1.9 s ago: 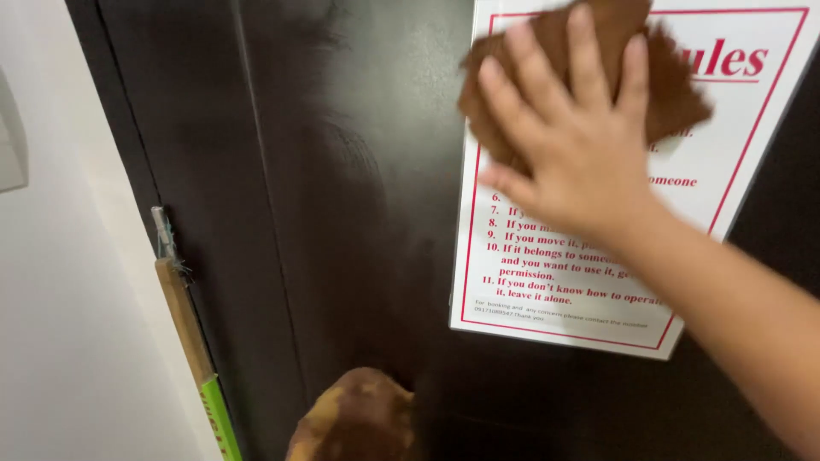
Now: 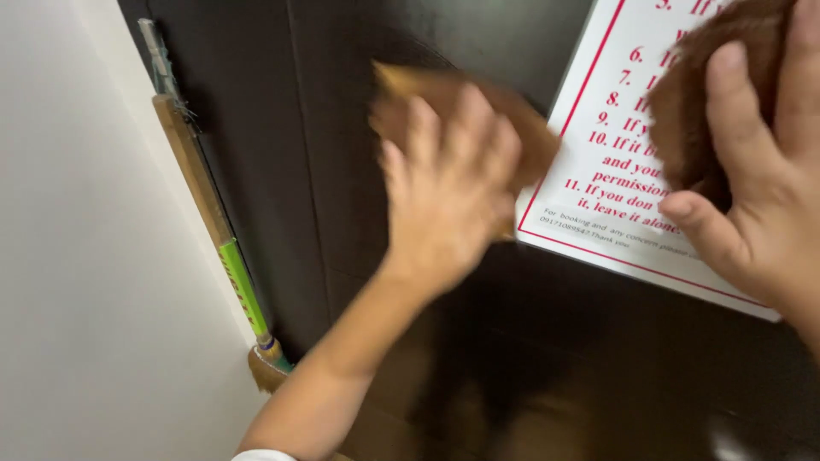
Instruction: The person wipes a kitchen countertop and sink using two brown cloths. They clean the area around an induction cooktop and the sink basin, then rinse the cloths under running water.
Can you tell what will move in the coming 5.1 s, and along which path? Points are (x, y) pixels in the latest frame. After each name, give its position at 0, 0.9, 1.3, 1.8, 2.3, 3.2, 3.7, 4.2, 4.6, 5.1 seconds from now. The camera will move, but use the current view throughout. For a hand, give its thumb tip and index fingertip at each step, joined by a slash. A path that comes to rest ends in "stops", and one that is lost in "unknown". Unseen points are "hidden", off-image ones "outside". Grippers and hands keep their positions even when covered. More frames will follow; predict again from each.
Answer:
brown cloth with yellow patches: (468, 134) (401, 353) (517, 458) outside outside outside outside outside outside outside
plain brown cloth: (730, 109) outside outside hidden hidden hidden outside outside outside hidden
left hand: (512, 204)/(497, 131) (403, 372)/(405, 317) unknown
right hand: (671, 212)/(719, 61) outside outside unknown

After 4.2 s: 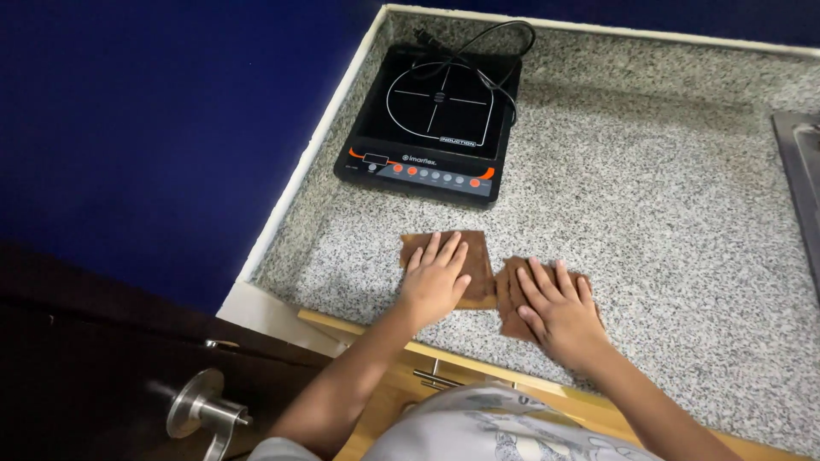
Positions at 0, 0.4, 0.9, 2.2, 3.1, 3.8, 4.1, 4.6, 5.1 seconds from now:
brown cloth with yellow patches: (450, 268) (452, 262) (360, 263) (481, 295) (485, 261) (394, 247) (501, 307) (492, 312) (506, 251)
plain brown cloth: (542, 300) (550, 295) (743, 333) (633, 335) (650, 281) (758, 313) (596, 315) (608, 339) (608, 275)
left hand: (469, 278)/(465, 247) (479, 267)/(474, 235) (386, 263)/(375, 232) (514, 311)/(511, 275) (517, 263)/(503, 232) (429, 242)/(410, 214) (539, 319)/(536, 277) (535, 326)/(532, 282) (542, 266)/(535, 227)
right hand: (520, 312)/(516, 273) (521, 305)/(515, 269) (715, 323)/(731, 293) (596, 330)/(602, 294) (618, 281)/(623, 248) (722, 294)/(738, 273) (562, 312)/(561, 271) (572, 343)/(569, 303) (573, 274)/(577, 242)

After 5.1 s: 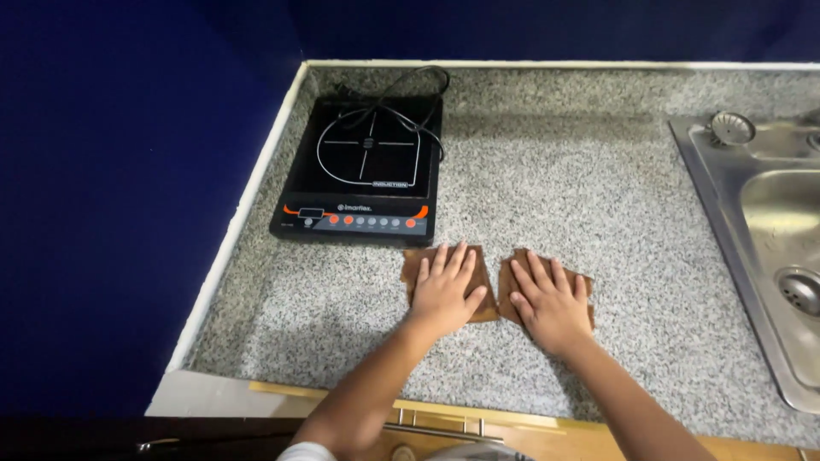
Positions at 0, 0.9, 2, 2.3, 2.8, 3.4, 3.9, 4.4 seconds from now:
brown cloth with yellow patches: (448, 282) (429, 331) (382, 304) (462, 297) (460, 280) (342, 320) (337, 320) (336, 328)
plain brown cloth: (546, 292) (623, 358) (658, 344) (594, 306) (579, 286) (423, 215) (344, 224) (393, 221)
left hand: (484, 292)/(473, 254) (470, 336)/(457, 295) (419, 303)/(411, 276) (506, 311)/(500, 268) (491, 285)/(496, 264) (378, 321)/(368, 283) (369, 323)/(362, 284) (372, 328)/(365, 290)
right hand: (514, 296)/(514, 264) (591, 376)/(585, 323) (623, 337)/(630, 299) (557, 311)/(563, 272) (556, 287)/(547, 258) (426, 226)/(421, 207) (297, 234)/(297, 207) (350, 231)/(359, 197)

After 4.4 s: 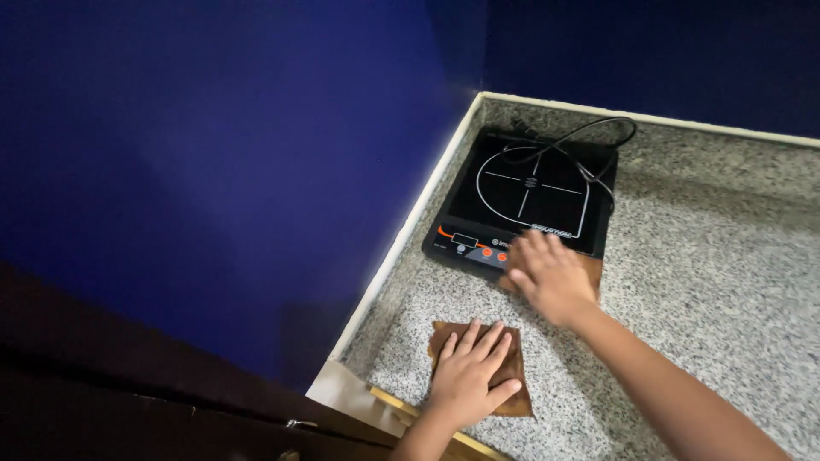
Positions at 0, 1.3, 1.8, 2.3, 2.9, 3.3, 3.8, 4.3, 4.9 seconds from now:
brown cloth with yellow patches: (478, 366) (471, 364) (478, 364) (478, 361) (464, 339) (449, 338) (512, 403) (516, 393) (527, 395)
plain brown cloth: (556, 271) (550, 288) (495, 259) (475, 248) (562, 266) (664, 302) outside outside outside
left hand: (523, 381)/(512, 335) (512, 379)/(504, 333) (518, 378)/(511, 332) (517, 377)/(512, 331) (460, 330)/(476, 337) (395, 327)/(459, 300) (545, 422)/(532, 369) (545, 402)/(543, 371) (529, 378)/(529, 363)
right hand: (509, 271)/(520, 238) (506, 301)/(510, 259) (450, 268)/(454, 234) (439, 259)/(431, 230) (610, 238)/(563, 227) (763, 280)/(691, 255) outside/(779, 400) (677, 455)/(670, 430) (719, 456)/(723, 442)

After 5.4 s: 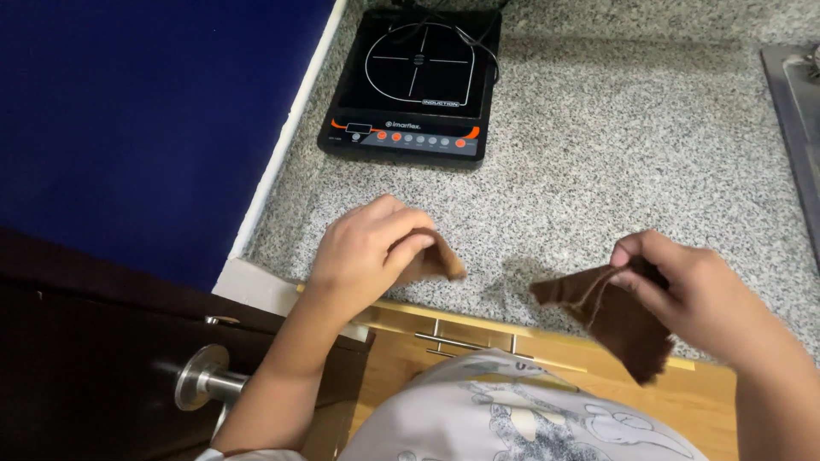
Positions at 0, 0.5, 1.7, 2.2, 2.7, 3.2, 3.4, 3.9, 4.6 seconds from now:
brown cloth with yellow patches: (429, 259) (428, 275) (436, 227) (522, 268) (352, 231) (435, 247) (530, 278) (469, 211) (345, 214)
plain brown cloth: (612, 315) (574, 284) (633, 260) (801, 325) (767, 298) (754, 310) (751, 308) (749, 311) (741, 299)
left hand: (424, 235)/(427, 233) (453, 266)/(450, 243) (475, 233)/(467, 202) (566, 286)/(568, 249) (387, 232)/(377, 203) (474, 259)/(480, 225) (573, 306)/(585, 276) (508, 213)/(506, 184) (378, 203)/(355, 181)
right hand: (620, 278)/(618, 271) (574, 276)/(571, 264) (599, 251)/(609, 218) (770, 299)/(791, 277) (755, 299)/(783, 270) (720, 286)/(739, 260) stops

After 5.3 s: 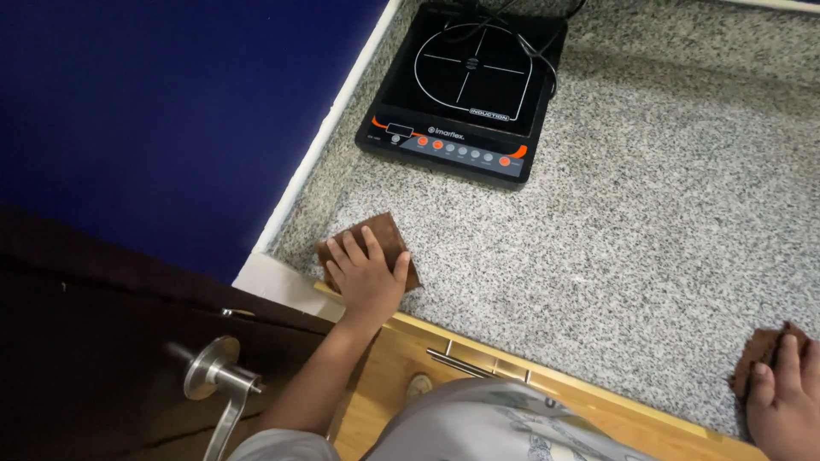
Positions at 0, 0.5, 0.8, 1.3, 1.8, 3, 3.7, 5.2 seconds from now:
brown cloth with yellow patches: (368, 256) (382, 205) (387, 197) (523, 296) (441, 246) (600, 264) (598, 176) (644, 325)
plain brown cloth: (774, 365) (775, 362) (787, 371) (674, 356) outside (714, 288) (695, 191) (778, 370)
left hand: (407, 254)/(365, 229) (419, 193)/(377, 173) (424, 179)/(380, 161) (560, 322)/(558, 271) (471, 259)/(464, 223) (645, 272)/(640, 233) (635, 181)/(631, 150) (698, 350)/(684, 296)
right hand: (761, 368)/(792, 338) (763, 367)/(792, 336) (758, 366)/(790, 332) (630, 334)/(641, 297) (813, 414)/outside (659, 286)/(659, 245) (650, 186)/(655, 155) (707, 363)/(725, 316)

